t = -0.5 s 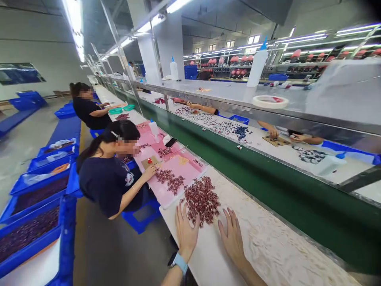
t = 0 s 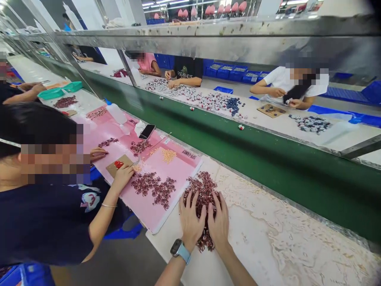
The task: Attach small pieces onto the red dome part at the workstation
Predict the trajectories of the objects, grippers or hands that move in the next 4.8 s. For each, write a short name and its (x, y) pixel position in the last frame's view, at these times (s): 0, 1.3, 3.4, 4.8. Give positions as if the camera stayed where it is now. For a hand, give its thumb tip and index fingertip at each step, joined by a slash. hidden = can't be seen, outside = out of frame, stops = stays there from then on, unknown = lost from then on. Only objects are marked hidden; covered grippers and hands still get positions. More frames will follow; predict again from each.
bunch of small dark red pieces: (204, 205) (292, 255) hidden hidden
bunch of small dark red pieces: hidden (207, 189) (207, 189) (191, 213)
left hand: (202, 205)/(197, 192) (306, 248)/(302, 237) outside (190, 222)/(179, 205)
right hand: (207, 203)/(213, 192) (310, 245)/(290, 232) unknown

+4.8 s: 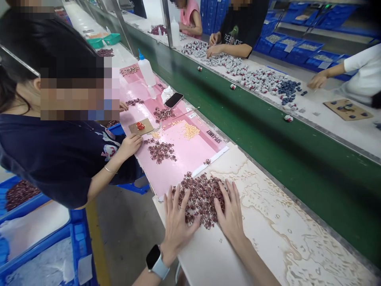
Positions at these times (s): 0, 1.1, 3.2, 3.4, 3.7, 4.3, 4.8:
bunch of small dark red pieces: (201, 199) (221, 203) hidden hidden hidden hidden hidden
bunch of small dark red pieces: hidden hidden (212, 182) (212, 182) (212, 182) (207, 175) (207, 179)
left hand: (197, 207)/(190, 187) (229, 195)/(227, 186) unknown
right hand: (216, 198)/(218, 181) (232, 195)/(226, 186) unknown

